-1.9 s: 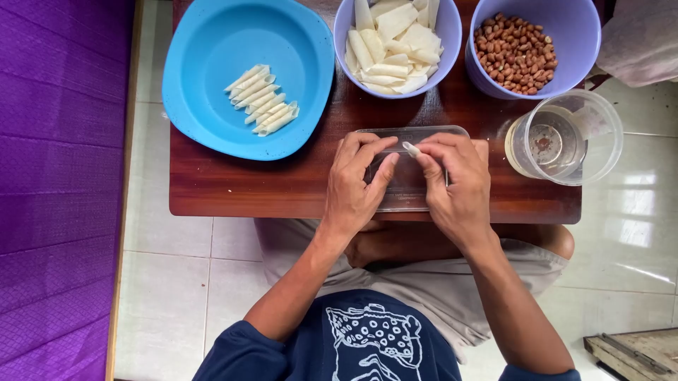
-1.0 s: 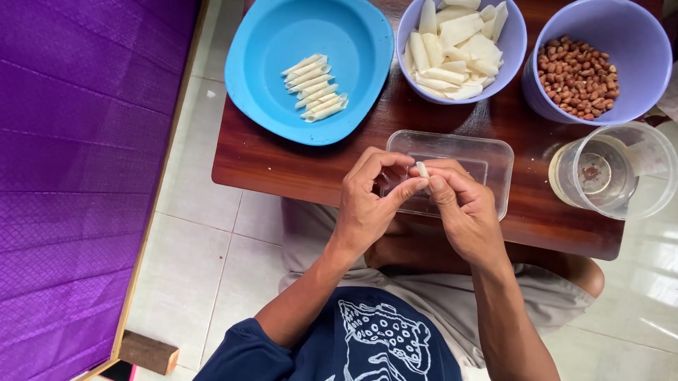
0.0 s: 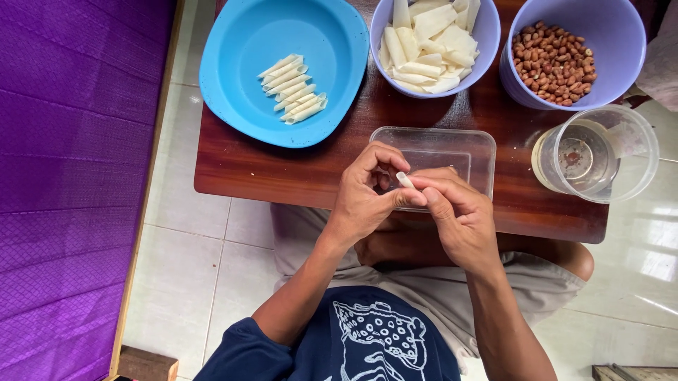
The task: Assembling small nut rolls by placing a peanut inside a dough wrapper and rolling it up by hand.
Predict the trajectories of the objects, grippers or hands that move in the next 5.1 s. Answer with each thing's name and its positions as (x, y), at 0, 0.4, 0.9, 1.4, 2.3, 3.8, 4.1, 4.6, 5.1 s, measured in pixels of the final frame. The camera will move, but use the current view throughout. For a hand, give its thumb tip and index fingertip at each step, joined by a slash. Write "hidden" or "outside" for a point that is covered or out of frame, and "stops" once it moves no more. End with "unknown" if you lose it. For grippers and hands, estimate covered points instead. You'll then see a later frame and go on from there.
small white dough nut roll: (405, 180) (428, 184) (452, 182) (483, 176) (455, 190) (478, 180) (472, 172) (461, 179) (449, 179)
left hand: (426, 199)/(406, 172) (440, 196)/(440, 183) (458, 182)/(462, 169) (473, 186)/(473, 169) (469, 182)/(477, 167) (461, 181)/(462, 172) (481, 188)/(484, 165) (466, 173)/(469, 162) (473, 190)/(471, 162)
right hand: (424, 190)/(408, 183) (429, 194)/(424, 188) (457, 186)/(457, 181) (487, 179)/(474, 172) (463, 194)/(452, 200) (488, 182)/(474, 176) (473, 180)/(472, 177) (466, 186)/(468, 179) (459, 188)/(455, 184)

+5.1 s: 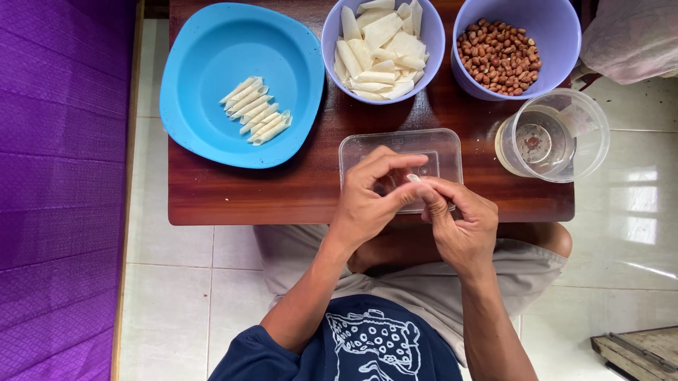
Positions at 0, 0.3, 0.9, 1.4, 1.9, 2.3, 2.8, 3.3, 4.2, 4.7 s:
small white dough nut roll: (413, 179) (415, 182) (325, 158) (270, 117) (228, 86) stops
left hand: (430, 188)/(425, 161) (410, 174)/(412, 165) (264, 152)/(272, 154) (209, 92)/(200, 68) (214, 92)/(205, 67) (215, 91)/(209, 67) (325, 181)/(333, 155) (365, 166)/(366, 140) (364, 169)/(373, 152) (363, 167)/(372, 151)
right hand: (419, 187)/(415, 184) (421, 189)/(418, 183) (331, 161)/(327, 157) (238, 79)/(234, 79) (238, 77)/(232, 76) (237, 75)/(230, 74) (379, 161)/(366, 145) (378, 183)/(389, 151) (389, 176)/(391, 160) (400, 84)/(395, 66)

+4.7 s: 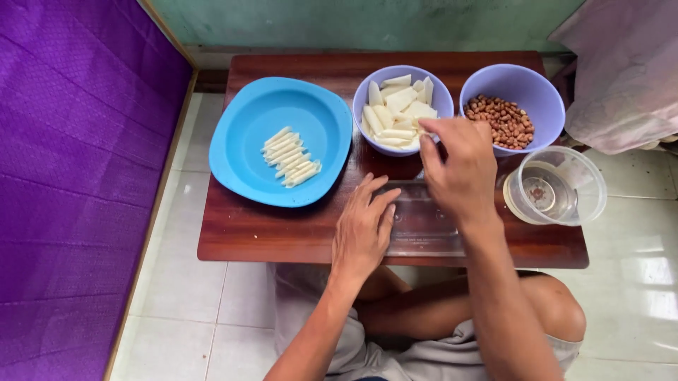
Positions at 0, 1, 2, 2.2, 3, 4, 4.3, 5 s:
thin white dough wrapper: hidden (412, 97) (412, 109) (419, 110) (416, 119) (395, 127) (404, 117) (415, 112)
left hand: (391, 206)/(398, 193) (405, 100)/(408, 71) (409, 106)/(418, 98) (407, 102)/(416, 96) (409, 110)/(402, 113) (398, 92)/(397, 107) (403, 97)/(406, 90) (409, 108)/(411, 104)
right hand: (422, 137)/(418, 123) (423, 102)/(434, 74) (420, 101)/(418, 98) (429, 93)/(424, 93) (425, 97)/(422, 101) (403, 113)/(405, 118) (415, 107)/(412, 109) (424, 97)/(422, 95)

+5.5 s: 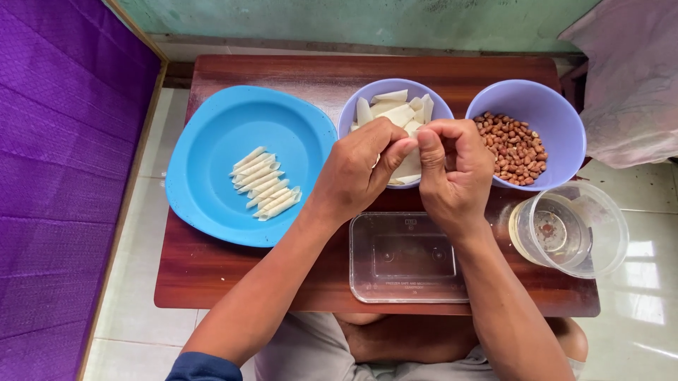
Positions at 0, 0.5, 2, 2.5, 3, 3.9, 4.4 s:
thin white dough wrapper: (410, 159) (413, 158) (412, 134) (405, 141) (410, 137) (414, 136) (415, 134)
left hand: (411, 141)/(408, 152) (416, 151)/(397, 169) (390, 137)/(403, 110) (405, 151)/(403, 90) (402, 140)/(395, 85) (401, 133)/(405, 115) (400, 134)/(405, 118)
right hand: (420, 133)/(420, 137) (428, 136)/(423, 146) (425, 134)/(430, 136) (417, 146)/(417, 134) (410, 148)/(421, 107) (421, 136)/(422, 118) (424, 130)/(431, 114)

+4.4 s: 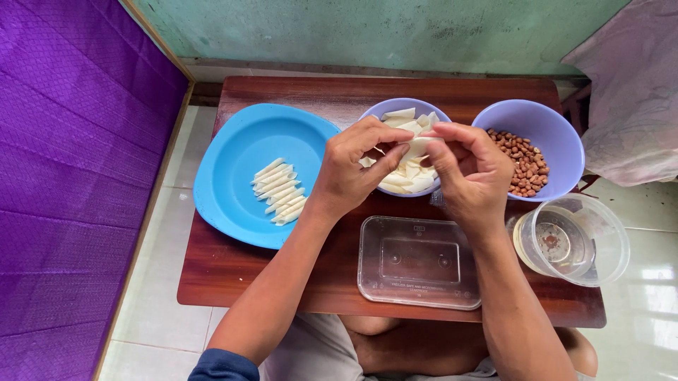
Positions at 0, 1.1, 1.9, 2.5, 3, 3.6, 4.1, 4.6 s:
thin white dough wrapper: (421, 146) (421, 145) (423, 154) (417, 151) (441, 136) (437, 244) (419, 255) (411, 245)
left hand: (407, 146)/(411, 131) (412, 160)/(416, 147) (390, 146)/(403, 142) (394, 145)/(399, 137) (396, 140)/(401, 133) (417, 231)/(422, 228) (408, 269)/(414, 248) (398, 253)/(419, 233)
right hand: (429, 143)/(436, 128) (432, 139)/(434, 135) (448, 142)/(439, 149) (437, 147)/(426, 160) (459, 132)/(452, 121) (461, 265)/(452, 243) (434, 273)/(431, 259) (435, 243)/(419, 232)

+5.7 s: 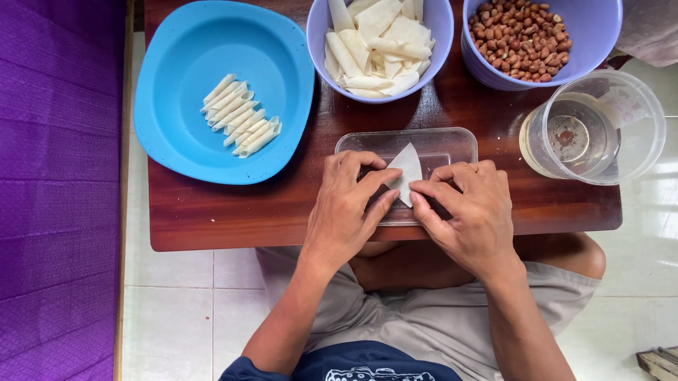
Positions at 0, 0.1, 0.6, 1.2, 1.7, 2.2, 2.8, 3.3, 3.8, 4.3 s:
left hand: (395, 191)/(398, 174) (397, 190)/(400, 171) (397, 191)/(400, 175) (429, 233)/(418, 175) (424, 237)/(407, 176) (421, 237)/(412, 178) (408, 230)/(401, 182) (401, 229)/(403, 180) (371, 183)/(387, 158) (389, 186)/(398, 165)
right hand: (413, 193)/(414, 186) (414, 192)/(416, 187) (436, 187)/(433, 180) (409, 214)/(408, 200) (416, 223)/(405, 218) (415, 215)/(409, 218) (392, 219)/(398, 217) (399, 204)/(396, 199) (406, 185)/(413, 174) (426, 183)/(417, 174)

